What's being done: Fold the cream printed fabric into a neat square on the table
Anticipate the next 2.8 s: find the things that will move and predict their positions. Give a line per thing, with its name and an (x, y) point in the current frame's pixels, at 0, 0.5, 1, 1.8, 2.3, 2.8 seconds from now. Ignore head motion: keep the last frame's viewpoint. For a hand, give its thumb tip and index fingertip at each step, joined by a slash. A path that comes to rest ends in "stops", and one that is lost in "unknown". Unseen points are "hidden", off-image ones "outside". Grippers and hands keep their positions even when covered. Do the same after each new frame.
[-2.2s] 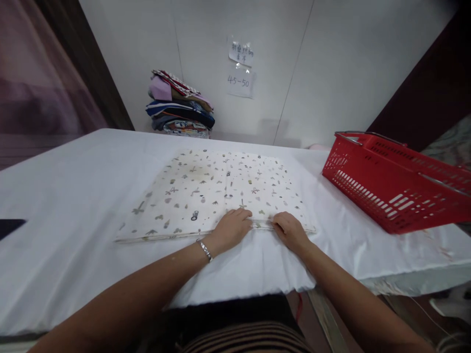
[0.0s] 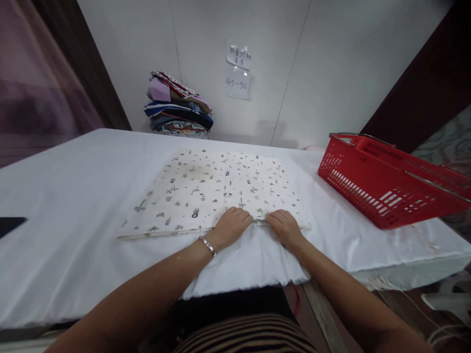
cream printed fabric: (221, 188) (221, 188) (220, 189) (218, 190) (233, 193) (231, 194)
left hand: (246, 221)/(247, 224) (246, 226)/(247, 229) (245, 226)/(250, 226) (246, 228)/(251, 230) (244, 230)/(248, 230) (212, 232)/(221, 229)
right hand: (271, 222)/(265, 221) (270, 228)/(263, 224) (276, 227)/(267, 223) (280, 227)/(273, 226) (255, 231)/(248, 230) (256, 230)/(247, 227)

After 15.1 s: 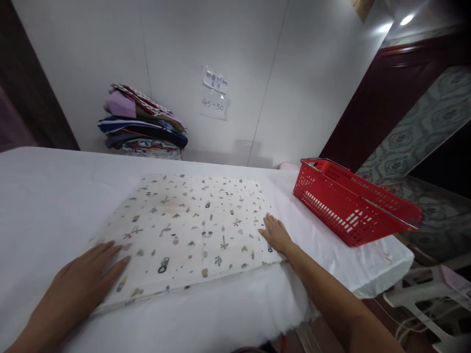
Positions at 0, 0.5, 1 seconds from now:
cream printed fabric: (197, 222) (208, 229) (217, 227)
right hand: (260, 229)/(263, 218) (264, 243)/(262, 230) (267, 249)/(266, 236)

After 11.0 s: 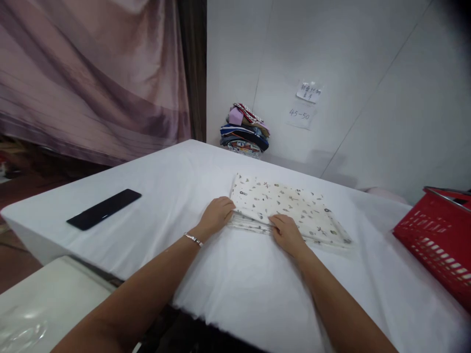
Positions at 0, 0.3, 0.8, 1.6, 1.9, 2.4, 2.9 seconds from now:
left hand: (233, 212)/(237, 212) (234, 221)/(237, 224) (231, 224)/(236, 223) (235, 223)/(238, 219) (236, 221)/(237, 220) (234, 220)/(237, 218) (231, 222)/(237, 215)
right hand: (277, 227)/(268, 220) (288, 229)/(279, 224) (285, 231)/(275, 225) (353, 240)/(342, 229) (350, 234)/(339, 224) (350, 243)/(339, 229) (349, 249)/(336, 234)

